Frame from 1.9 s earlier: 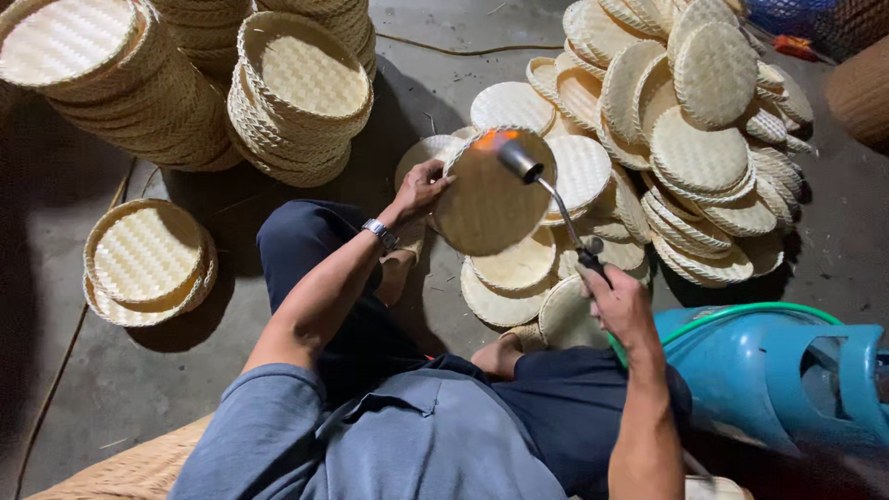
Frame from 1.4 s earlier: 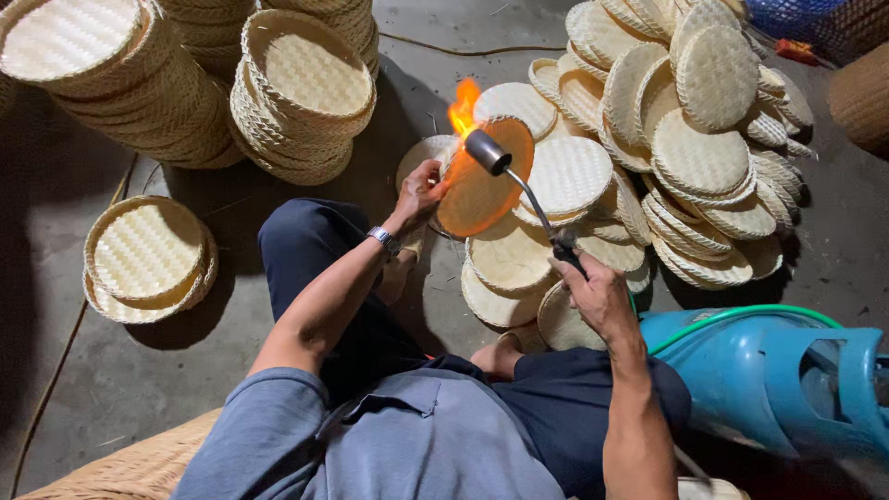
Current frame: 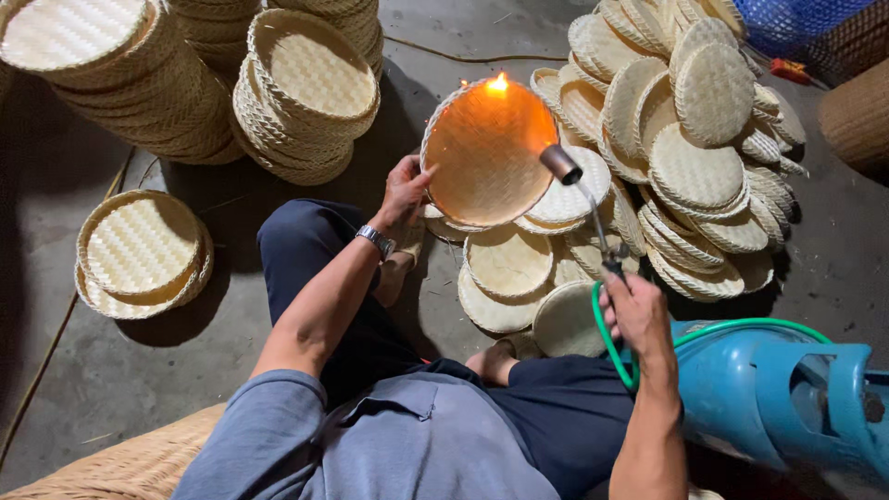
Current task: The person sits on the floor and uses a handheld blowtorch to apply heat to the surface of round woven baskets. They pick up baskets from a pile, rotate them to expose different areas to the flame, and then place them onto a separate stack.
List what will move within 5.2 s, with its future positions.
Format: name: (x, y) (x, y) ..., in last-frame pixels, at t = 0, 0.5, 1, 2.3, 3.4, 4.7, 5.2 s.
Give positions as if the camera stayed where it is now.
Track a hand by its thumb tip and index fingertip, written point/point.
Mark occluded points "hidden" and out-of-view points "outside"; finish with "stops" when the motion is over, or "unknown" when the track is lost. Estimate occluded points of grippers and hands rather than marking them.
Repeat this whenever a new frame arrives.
handheld gas blowtorch with green hose: (596, 222) (593, 193) (671, 169) (574, 205) (576, 225) (612, 228) (576, 222)
round woven basket tray: (489, 153) (517, 159) (544, 190) (481, 184) (465, 122) (481, 124) (463, 148)
left hand: (434, 168)/(432, 163) (459, 199)/(456, 186) (479, 233)/(482, 220) (437, 183)/(439, 174) (407, 144)/(407, 142) (465, 83)/(477, 80) (475, 117)/(479, 98)
right hand: (605, 274)/(602, 300) (582, 241)/(585, 259) (598, 226)/(613, 232) (574, 265)/(582, 279) (583, 278)/(591, 298) (636, 285)/(636, 309) (597, 276)/(599, 299)

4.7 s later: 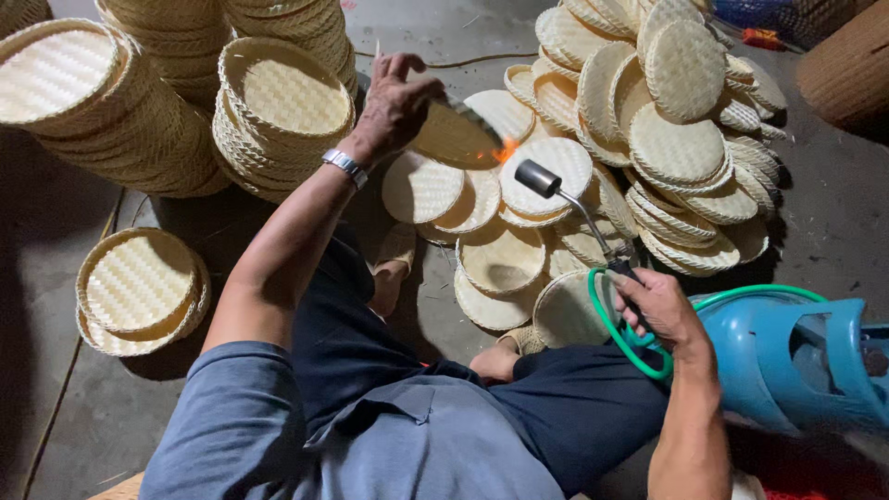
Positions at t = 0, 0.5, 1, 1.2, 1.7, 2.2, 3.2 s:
handheld gas blowtorch with green hose: (588, 219) (552, 217) (527, 198) (545, 203) (499, 211) (545, 223) (547, 226)
round woven basket tray: (447, 131) (435, 155) (439, 180) (437, 170) (439, 160) (429, 146) (414, 121)
left hand: (427, 93)/(438, 89) (442, 124)/(445, 105) (405, 147)/(418, 143) (394, 147)/(405, 144) (378, 152)/(390, 144) (362, 150)/(372, 141) (342, 129)/(354, 120)
right hand: (616, 274)/(619, 298) (578, 269)/(583, 291) (550, 251)/(554, 274) (550, 250)/(554, 273) (528, 266)/(533, 284) (551, 274)/(555, 294) (573, 282)/(577, 304)

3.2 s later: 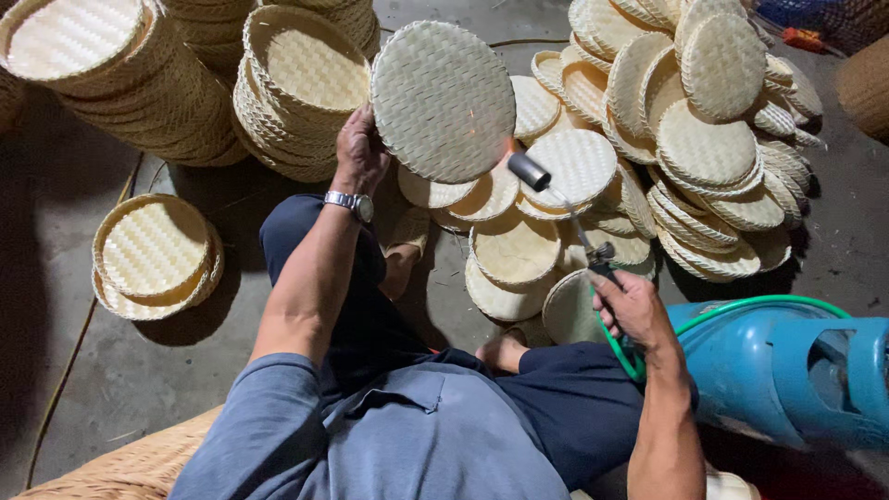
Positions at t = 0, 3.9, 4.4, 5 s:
round woven basket tray: (443, 101) (138, 276) (158, 240) (167, 215)
short stack of woven baskets: (157, 257) (142, 263) (158, 243) (174, 223)
left hand: (369, 104)/(381, 96) (155, 311)/(147, 346) (195, 273)/(181, 310) (261, 246)/(269, 259)

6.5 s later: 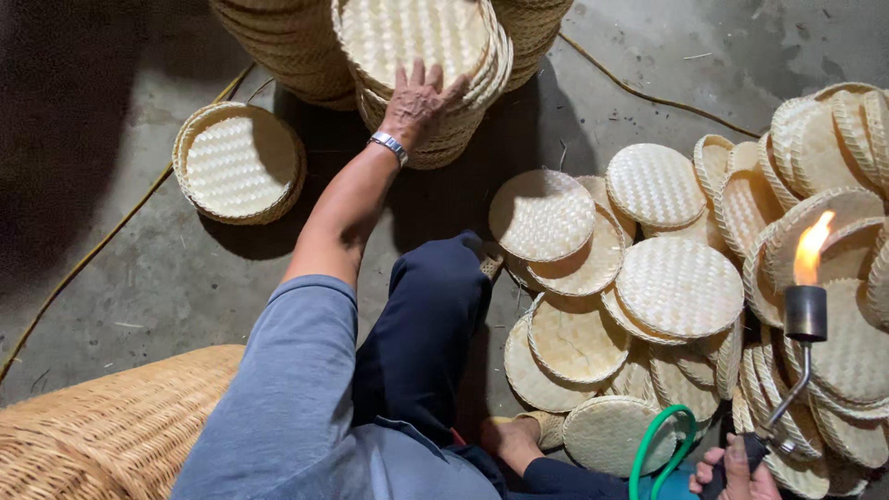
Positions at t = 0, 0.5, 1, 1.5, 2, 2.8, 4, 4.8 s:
handheld gas blowtorch with green hose: (797, 386) (817, 405) (860, 408) (851, 386) (830, 375) (684, 345) (730, 391) (688, 369)
round woven basket tray: (542, 215) (542, 215) (542, 215) (542, 215) (521, 191) (602, 215) (590, 240) (609, 221)
left hand: (439, 109)/(464, 69) (450, 138)/(450, 81) (526, 165)/(529, 123) (556, 269)/(555, 220) (522, 230)/(532, 210) (541, 197)/(545, 186) (531, 217)/(559, 193) (525, 221)/(530, 206)
right hand: (737, 446)/(730, 438) (747, 458)/(740, 455) (775, 443)/(766, 453) (763, 436)/(755, 435) (751, 439)/(748, 423) (652, 412)/(640, 432) (711, 475)/(696, 497) (664, 451)/(650, 465)

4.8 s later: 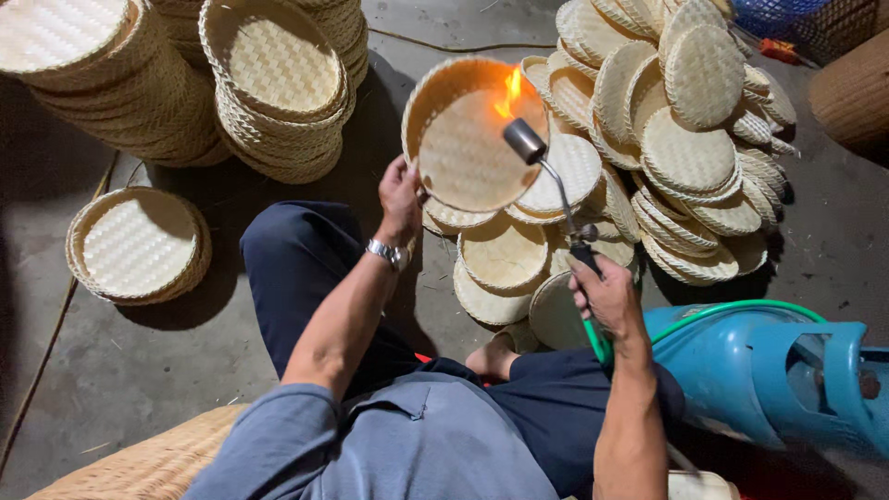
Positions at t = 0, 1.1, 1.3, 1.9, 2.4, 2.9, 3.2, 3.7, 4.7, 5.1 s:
handheld gas blowtorch with green hose: (563, 197) (605, 200) (555, 207) (548, 231) (562, 190) (539, 185) (577, 216) (550, 207) (531, 209) (569, 207)
round woven basket tray: (475, 135) (502, 195) (497, 180) (440, 117) (460, 134) (474, 157) (466, 218) (456, 182) (468, 143) (463, 133)
left hand: (416, 164)/(416, 153) (447, 174)/(455, 175) (443, 170)/(450, 167) (400, 132)/(379, 103) (417, 135)/(412, 108) (437, 198)/(441, 139) (442, 205)/(443, 186) (424, 154)/(424, 155) (415, 142)/(426, 138) (404, 130)/(417, 124)
right hand: (576, 261)/(575, 279) (599, 264)/(594, 275) (563, 270)/(563, 281) (563, 289)/(566, 296) (575, 243)/(579, 266) (559, 232)/(560, 251) (587, 266)/(587, 287) (563, 267)/(562, 286) (554, 269)/(555, 291) (588, 264)/(588, 287)

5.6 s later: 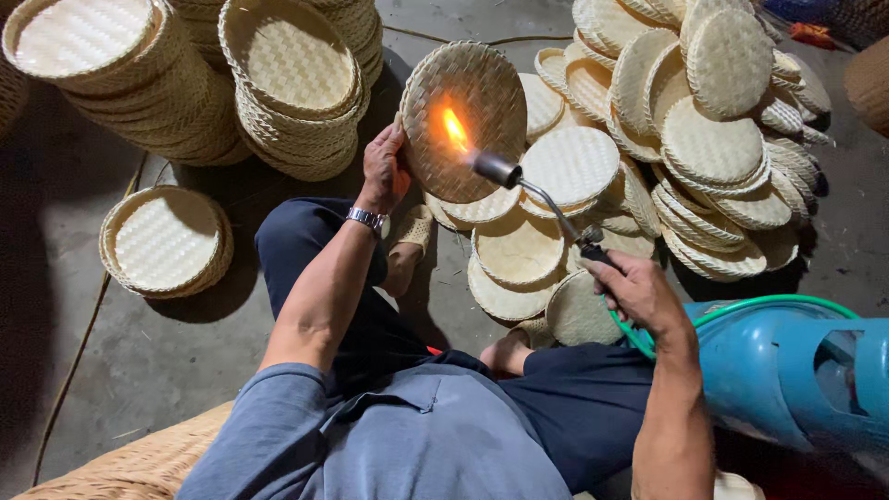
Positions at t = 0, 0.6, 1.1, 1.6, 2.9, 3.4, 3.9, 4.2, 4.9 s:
handheld gas blowtorch with green hose: (554, 208) (584, 209) (560, 234) (561, 215) (604, 198) (620, 170) (603, 168) (618, 164) (666, 142)
round woven basket tray: (464, 122) (452, 92) (451, 87) (479, 121) (381, 89) (154, 175) (151, 250) (168, 241) (168, 241)
left hand: (398, 128)/(409, 124) (380, 115)/(395, 101) (377, 110)/(390, 104) (417, 121)/(433, 111) (339, 66)/(355, 60) (207, 202)/(204, 200) (231, 267)/(197, 249) (269, 261)/(236, 246) (482, 192)/(461, 176)
right hand: (597, 261)/(600, 283) (611, 268)/(610, 291) (601, 285)/(599, 303) (605, 262)/(608, 285) (627, 263)/(621, 278) (611, 220)/(609, 231) (600, 202)/(604, 216) (598, 200)/(605, 215) (649, 213)/(647, 224)

